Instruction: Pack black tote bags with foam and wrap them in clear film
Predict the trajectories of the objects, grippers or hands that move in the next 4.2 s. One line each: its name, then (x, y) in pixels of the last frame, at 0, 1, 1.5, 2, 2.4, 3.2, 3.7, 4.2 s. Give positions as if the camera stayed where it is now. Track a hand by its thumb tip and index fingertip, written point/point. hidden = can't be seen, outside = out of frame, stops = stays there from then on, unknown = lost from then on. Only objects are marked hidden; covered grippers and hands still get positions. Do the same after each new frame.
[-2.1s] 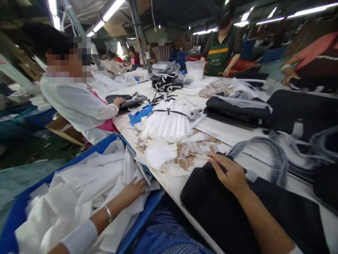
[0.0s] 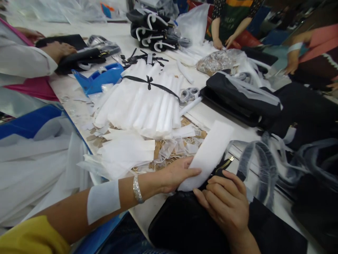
black tote bag: (222, 226) (216, 224) (214, 228) (223, 227) (222, 227) (223, 223) (223, 226) (219, 223)
white foam sheet: (207, 157) (198, 160) (216, 158) (197, 176) (190, 181) (193, 172) (183, 178) (183, 174)
left hand: (207, 174)/(207, 168) (185, 194)/(172, 191) (193, 188)/(186, 184) (167, 197)/(165, 198) (191, 183)/(184, 181) (195, 176)/(187, 181) (198, 163)/(198, 160) (203, 166)/(197, 166)
right hand: (197, 186)/(205, 199) (201, 188)/(204, 199) (203, 193)/(205, 202) (210, 202)/(209, 207) (200, 190)/(205, 201) (215, 169)/(218, 166) (216, 167)/(218, 158) (209, 164)/(212, 156)

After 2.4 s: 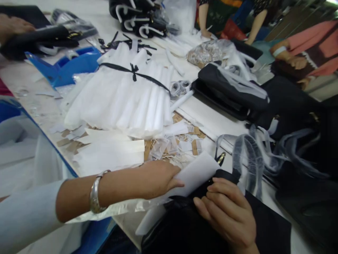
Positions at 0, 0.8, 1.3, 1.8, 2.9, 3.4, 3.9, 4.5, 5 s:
black tote bag: (217, 222) (234, 228) (251, 248) (243, 240) (213, 199) (229, 225) outside outside (282, 238)
white foam sheet: (185, 182) (187, 171) (177, 179) (177, 175) hidden hidden hidden hidden (201, 170)
left hand: (186, 185)/(179, 182) (190, 175)/(182, 181) (192, 161)/(192, 158) (197, 164)/(190, 164) unknown
right hand: (196, 193)/(202, 205) (210, 167)/(212, 163) (211, 165)/(213, 156) (203, 161)/(206, 153) (187, 175)/(179, 174) unknown

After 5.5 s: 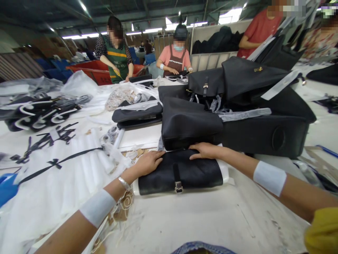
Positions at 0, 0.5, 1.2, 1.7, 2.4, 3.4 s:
black tote bag: (180, 173) (177, 182) (175, 181) stops
white foam sheet: (136, 187) (135, 184) (225, 170) (226, 169) (224, 168) (224, 167)
clear film strip: outside outside (270, 191) (275, 185) (196, 177) (304, 179)
left hand: (164, 160)/(166, 153) (177, 183)/(184, 173) (176, 185)/(183, 174) stops
right hand: (190, 160)/(188, 152) (198, 159)/(196, 153) (247, 175)/(238, 167) (268, 173)/(262, 170) (205, 179)/(199, 174) (310, 177)/(295, 171)

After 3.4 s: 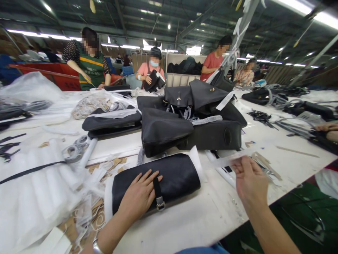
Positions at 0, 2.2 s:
black tote bag: (156, 183) (173, 172)
clear film strip: (238, 156) (230, 172)
left hand: (156, 189)/(164, 177) (185, 159)/(182, 152)
right hand: (244, 158)/(238, 156) (202, 163)/(197, 162)

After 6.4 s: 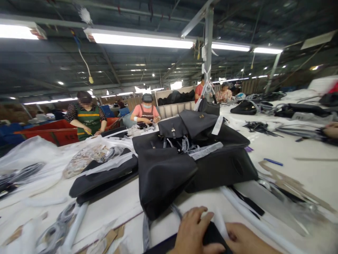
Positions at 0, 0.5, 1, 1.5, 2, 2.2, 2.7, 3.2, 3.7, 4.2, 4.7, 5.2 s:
black tote bag: (185, 244) outside outside outside outside outside outside outside outside outside outside outside
white foam sheet: (221, 224) outside outside (241, 253) (231, 238) (235, 243) outside (232, 252) (230, 246) (232, 247) (233, 250) (222, 242)
left hand: (222, 246)/(213, 214) outside/(222, 252) outside outside outside outside outside outside outside outside outside outside
right hand: (214, 240)/(222, 245) (222, 237)/(226, 242) outside outside outside outside outside outside outside outside outside outside

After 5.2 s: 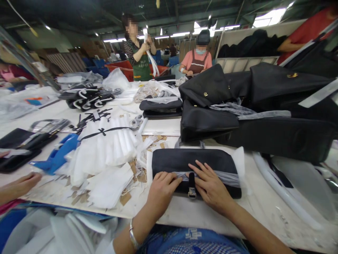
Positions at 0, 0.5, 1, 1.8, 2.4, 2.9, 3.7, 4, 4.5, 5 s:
black tote bag: (194, 171) (200, 176) (201, 171) (201, 170) (201, 173) (203, 172) (202, 173) (201, 174) (200, 171) (194, 169)
white foam sheet: (240, 165) (243, 166) (241, 165) (242, 164) (244, 165) (244, 167) (250, 170) (250, 170) (249, 167) (246, 160)
clear film strip: (209, 177) (210, 178) (210, 178) (211, 180) (202, 177) (203, 175) (201, 179) (200, 180) (201, 180) (197, 178)
right hand: (199, 183)/(188, 176) (198, 185)/(187, 176) (198, 184)/(187, 175) (198, 186)/(187, 176) (198, 185)/(189, 179) (198, 183)/(191, 173) (209, 180)/(204, 177) (209, 181)/(205, 180) (211, 181)/(207, 178) (221, 179)/(218, 179)

